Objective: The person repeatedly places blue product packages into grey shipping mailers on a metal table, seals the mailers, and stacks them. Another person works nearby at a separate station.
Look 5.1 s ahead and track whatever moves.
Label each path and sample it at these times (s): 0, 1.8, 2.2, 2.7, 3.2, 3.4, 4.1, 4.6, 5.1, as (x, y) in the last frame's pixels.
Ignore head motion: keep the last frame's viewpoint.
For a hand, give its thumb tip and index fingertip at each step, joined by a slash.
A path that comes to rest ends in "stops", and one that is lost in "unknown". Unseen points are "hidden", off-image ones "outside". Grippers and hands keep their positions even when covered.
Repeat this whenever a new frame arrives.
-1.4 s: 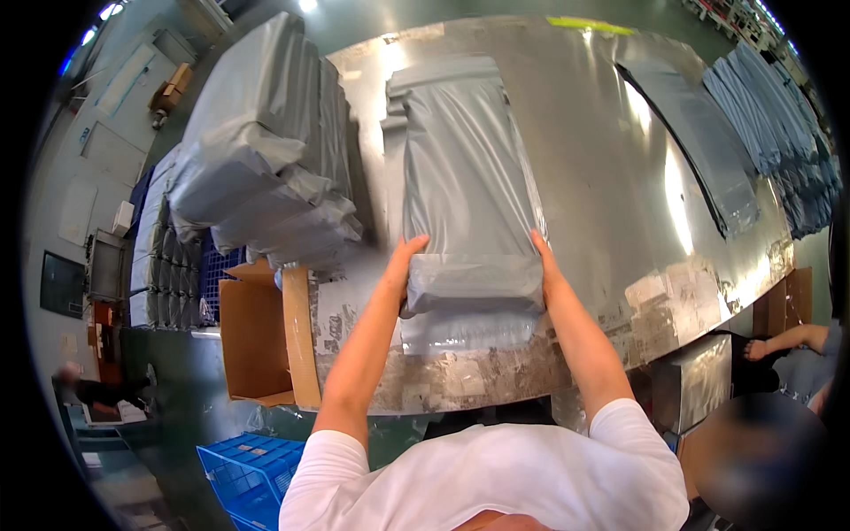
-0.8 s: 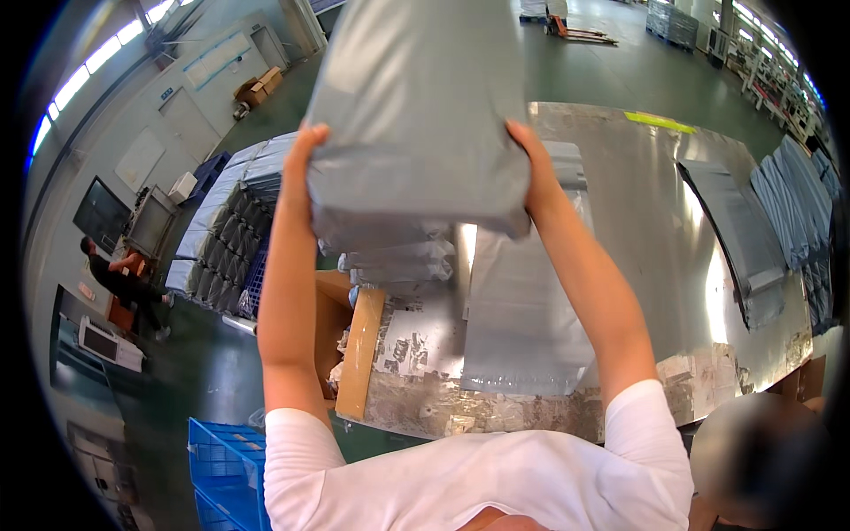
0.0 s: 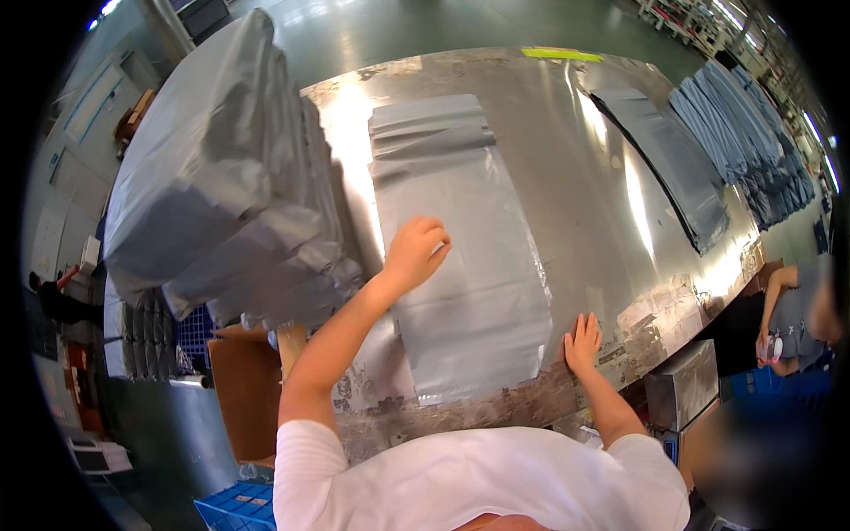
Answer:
left hand: (444, 248)/(443, 243) (502, 334)/(509, 306) (443, 389)/(450, 367) stops
right hand: (569, 337)/(583, 316) (544, 456)/(552, 446) (519, 503)/(515, 502) (533, 488)/(529, 486) (532, 486)/(528, 486) (531, 487)/(528, 486) (538, 480)/(534, 480) (533, 481)/(529, 482) (634, 423)/(651, 425)

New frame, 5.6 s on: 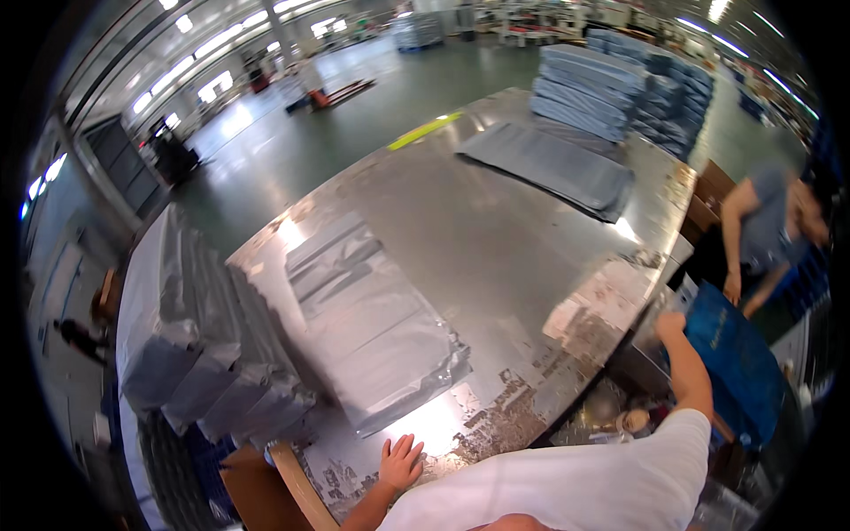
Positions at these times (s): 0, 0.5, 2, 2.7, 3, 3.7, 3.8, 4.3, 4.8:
blue Manhua product package: (730, 361) (540, 244) (505, 233) (515, 322) (455, 368) (442, 457) stops
grey plastic mailer: (372, 325) (372, 325) (372, 325) (372, 325) (372, 325) (372, 325) (372, 325) (363, 310) (376, 325)
left hand: (421, 463)/(422, 444) (422, 464)/(422, 443) (474, 343)/(478, 347) (499, 354)/(485, 340) (438, 404)/(408, 366) (386, 471)/(389, 470) (367, 438)/(368, 434) (353, 396)/(355, 392) (363, 413)/(362, 410)
right hand: (663, 327)/(665, 326) (511, 217)/(510, 221) (578, 303)/(574, 306) (567, 313)/(548, 319) (524, 357)/(506, 357) (497, 417)/(499, 423) (473, 380)/(473, 377) (439, 346)/(443, 343) (458, 362)/(457, 359)

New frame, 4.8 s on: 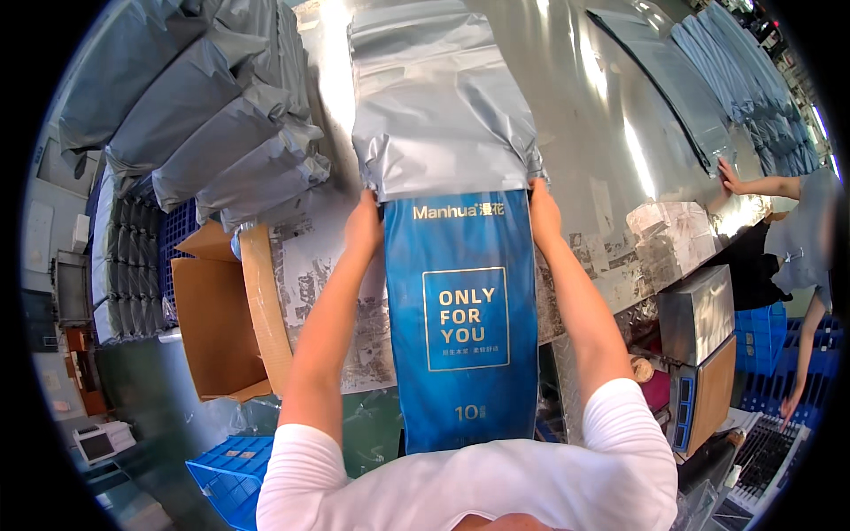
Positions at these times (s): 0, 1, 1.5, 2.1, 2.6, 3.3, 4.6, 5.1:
grey plastic mailer: (442, 113) (462, 184) (454, 180) (466, 205) (464, 203) (453, 158) outside (141, 2)
left hand: (381, 212)/(380, 209) (417, 346)/(403, 347) (414, 350)/(406, 362) (411, 358)/(417, 362) (372, 356)/(381, 335) (358, 248)/(362, 267) unknown
right hand: (527, 198)/(526, 193) (550, 330)/(560, 329) (455, 289)/(453, 263) (425, 350)/(425, 347) (588, 375)/(580, 361) (558, 227)/(556, 247) (516, 14)/(436, 13) unknown

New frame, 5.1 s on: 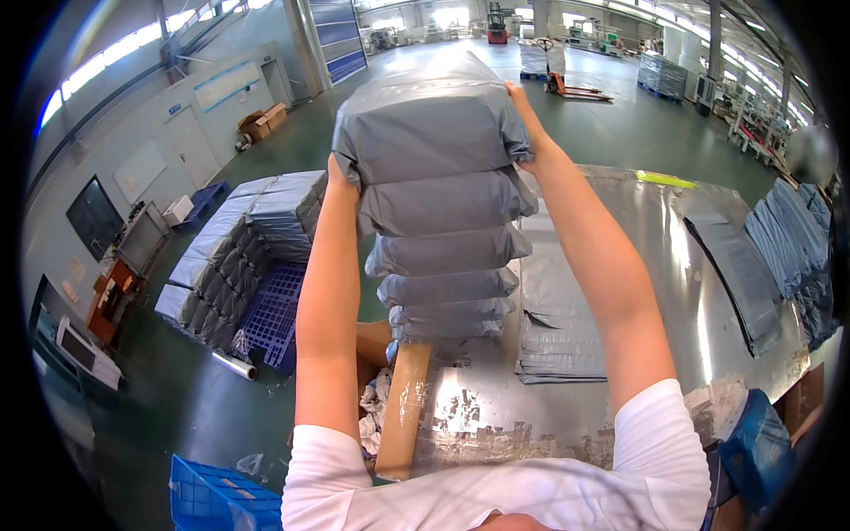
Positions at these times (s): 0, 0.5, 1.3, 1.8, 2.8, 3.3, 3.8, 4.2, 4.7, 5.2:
grey plastic mailer: (560, 292) (560, 292) (583, 286) (586, 292) (572, 301) stops
left hand: (348, 115)/(362, 102) (391, 286)/(381, 270) (555, 327)/(562, 317) (556, 347)/(563, 335) (532, 461)/(548, 450) (539, 459)/(551, 446) (541, 458)/(546, 447) (420, 391)/(416, 389) (504, 423)/(500, 416) (551, 465)/(566, 453)
right hand: (512, 80)/(477, 91) (539, 390)/(535, 378) outside (616, 513)/(612, 513) (583, 490)/(582, 488) (763, 371)/(766, 368) (602, 444)/(602, 445) (597, 457)/(597, 461) (603, 452)/(601, 464) (623, 437)/(624, 438)

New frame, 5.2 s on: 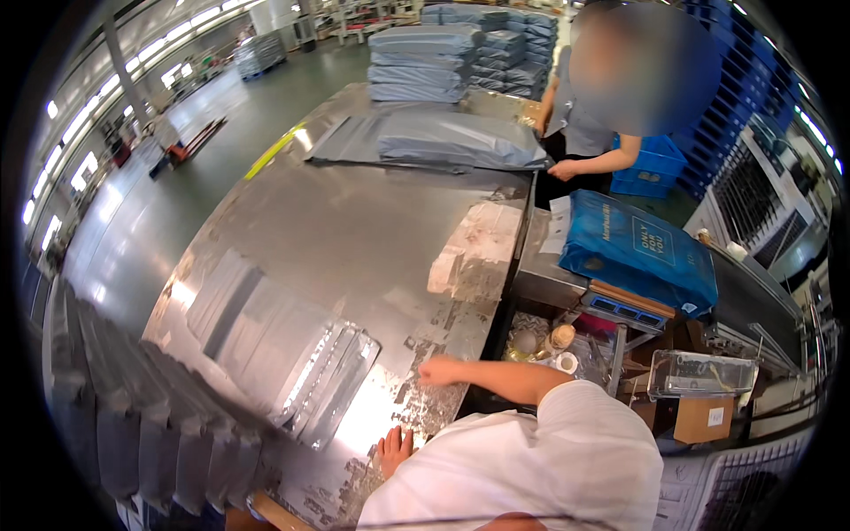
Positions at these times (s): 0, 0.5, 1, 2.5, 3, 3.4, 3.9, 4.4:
blue Manhua product package: (635, 252) (638, 248) (429, 238) (327, 340) (359, 418) stops
grey plastic mailer: (276, 345) (276, 345) (276, 345) (276, 345) (276, 345) (251, 325) (252, 324) (266, 332)
left hand: (416, 450)/(409, 434) (409, 452)/(407, 441) (374, 377)/(368, 366) (334, 416)/(301, 388) (347, 460)/(337, 452) (276, 418)/(272, 411) (258, 396)/(256, 394) (304, 428)/(306, 428)
right hand: (424, 375)/(428, 372) (548, 255)/(545, 243) (375, 235)/(364, 222) (376, 308)/(359, 327) (396, 394)/(390, 383) (330, 323)/(325, 322) (305, 317)/(307, 315) (356, 349)/(361, 346)

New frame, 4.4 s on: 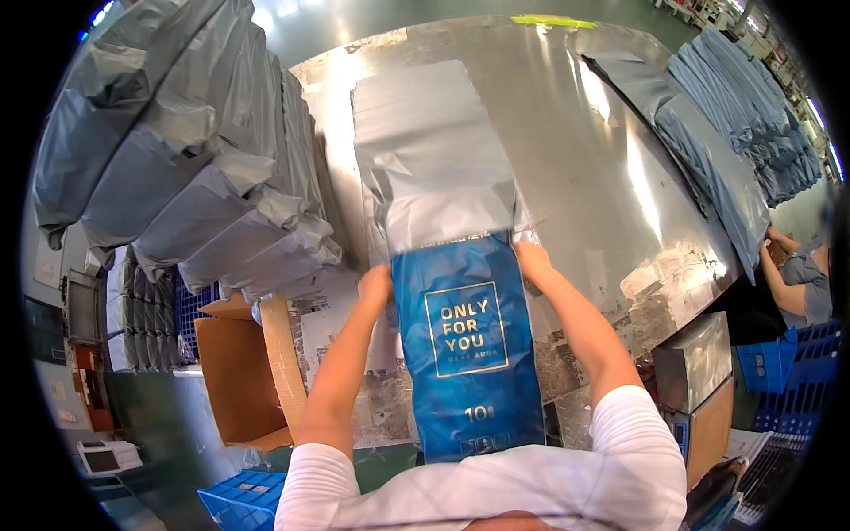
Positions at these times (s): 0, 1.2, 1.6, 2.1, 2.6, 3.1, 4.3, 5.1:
grey plastic mailer: (436, 159) (448, 224) (462, 240) (459, 241) (461, 248) (458, 228) (460, 266) hidden
left hand: (390, 279)/(391, 280) (414, 374)/(413, 384) (420, 382)/(423, 385) (424, 384)/(429, 389) (408, 394)/(414, 393) (402, 364)/(413, 357) (412, 334)/(408, 309) unknown
right hand: (514, 260)/(518, 260) (466, 309)/(471, 304) (471, 371)/(474, 363) (484, 390)/(485, 384) (577, 432)/(577, 429) (550, 331)/(543, 328) (530, 316)/(496, 322) unknown

